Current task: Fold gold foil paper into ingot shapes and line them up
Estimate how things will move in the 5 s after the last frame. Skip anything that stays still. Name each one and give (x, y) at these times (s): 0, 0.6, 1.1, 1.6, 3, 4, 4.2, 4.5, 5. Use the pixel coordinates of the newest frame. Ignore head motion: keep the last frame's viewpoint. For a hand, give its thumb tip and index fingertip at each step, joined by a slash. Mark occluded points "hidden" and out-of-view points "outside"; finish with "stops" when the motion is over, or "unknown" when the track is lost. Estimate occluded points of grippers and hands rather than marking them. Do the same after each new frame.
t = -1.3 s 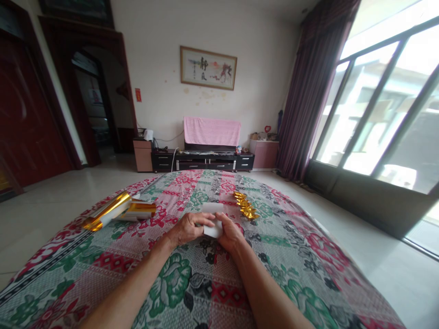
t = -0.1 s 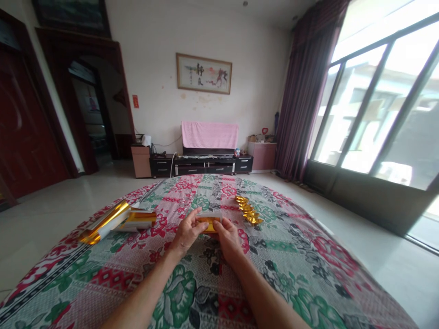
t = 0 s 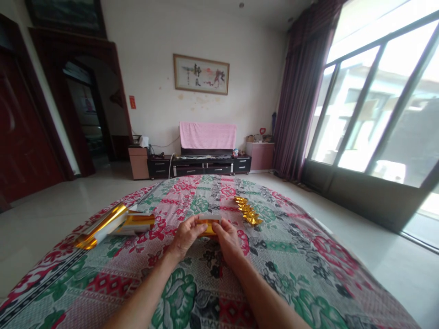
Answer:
left hand: (206, 225)/(206, 215) (205, 224)/(207, 226) (203, 222)/(204, 224) (204, 222)/(205, 224) (203, 222)/(205, 225) (204, 223)/(206, 225) (204, 224)/(206, 224) (205, 225)/(207, 225) (201, 222)/(202, 227)

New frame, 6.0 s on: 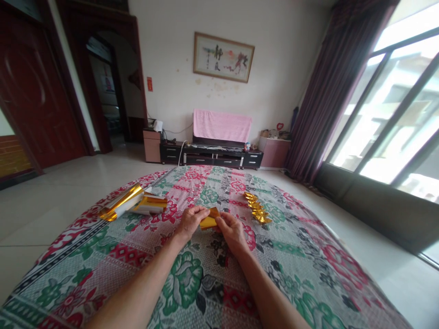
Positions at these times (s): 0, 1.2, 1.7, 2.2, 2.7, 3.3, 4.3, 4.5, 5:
gold foil paper sheet with white backing: (210, 218) (215, 214) (215, 212) (214, 213) (212, 215) (214, 226) (215, 231) stops
left hand: (209, 211)/(209, 214) (212, 207)/(212, 209) (212, 207)/(212, 209) (211, 207)/(212, 208) (210, 208)/(211, 209) (216, 216)/(215, 221) (217, 222)/(219, 222) (215, 222)/(219, 219) (213, 222)/(218, 223)
right hand: (217, 217)/(214, 214) (215, 221)/(214, 212) (212, 223)/(212, 215) (215, 219)/(212, 215) (222, 215)/(217, 216) (222, 216)/(221, 212) (227, 220)/(223, 222) (228, 221)/(224, 223) (228, 221)/(225, 225)

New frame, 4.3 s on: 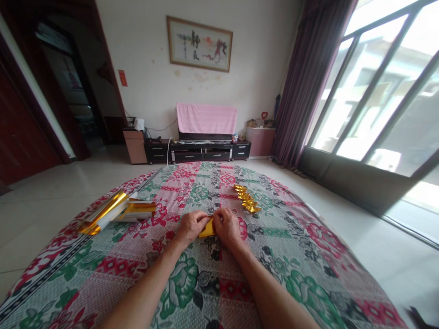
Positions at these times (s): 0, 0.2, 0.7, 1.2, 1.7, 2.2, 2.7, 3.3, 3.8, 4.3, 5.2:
left hand: (209, 219)/(211, 218) (207, 218)/(211, 215) (205, 219)/(210, 219) (204, 221)/(207, 228) (203, 223)/(213, 221) (208, 233)/(210, 232) (208, 229)/(210, 233) (207, 219)/(210, 220) stops

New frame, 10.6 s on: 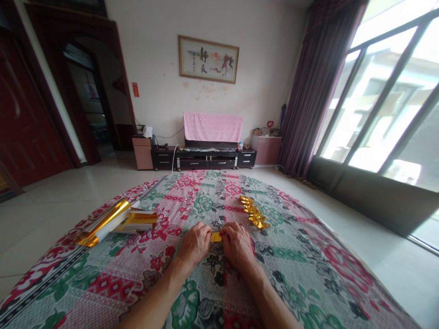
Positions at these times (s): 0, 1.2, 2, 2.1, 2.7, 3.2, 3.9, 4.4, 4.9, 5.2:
gold foil paper sheet with white backing: (216, 237) (209, 237) (209, 237) (209, 237) (210, 239) (211, 235) (213, 225) (213, 225) (213, 227) (214, 229)
left hand: (210, 231)/(211, 235) (204, 230)/(210, 228) (202, 235)/(204, 234) (202, 236)/(204, 234) (202, 237)/(206, 236) (203, 233)/(207, 234) (213, 227)/(215, 227) (212, 227)/(214, 226) (212, 228)/(213, 223) (210, 226)/(212, 222)
right hand: (227, 233)/(221, 235) (219, 234)/(213, 238) (215, 234)/(213, 238) (215, 234)/(213, 238) (218, 238)/(216, 236) (219, 237)/(216, 236) (219, 228)/(218, 230) stops

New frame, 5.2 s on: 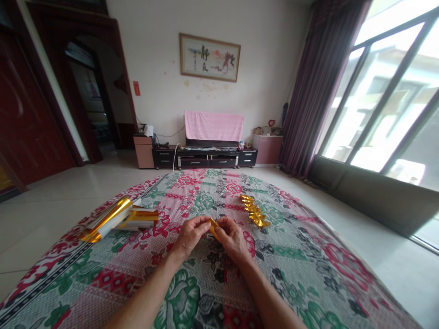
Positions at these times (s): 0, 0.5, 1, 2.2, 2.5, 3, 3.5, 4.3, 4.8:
left hand: (211, 224)/(212, 220) (207, 221)/(206, 213) (205, 221)/(206, 211) (205, 219)/(206, 214) (202, 217)/(206, 215) (198, 222)/(203, 218) (200, 225)/(206, 224) (205, 230)/(209, 227) (209, 233)/(212, 236)
right hand: (216, 227)/(217, 225) (217, 227)/(217, 221) (223, 222)/(217, 222) (221, 227)/(219, 222) (222, 227)/(219, 228) (220, 235)/(215, 235) (216, 238)/(212, 236) (215, 234)/(209, 232) (221, 230)/(218, 236)

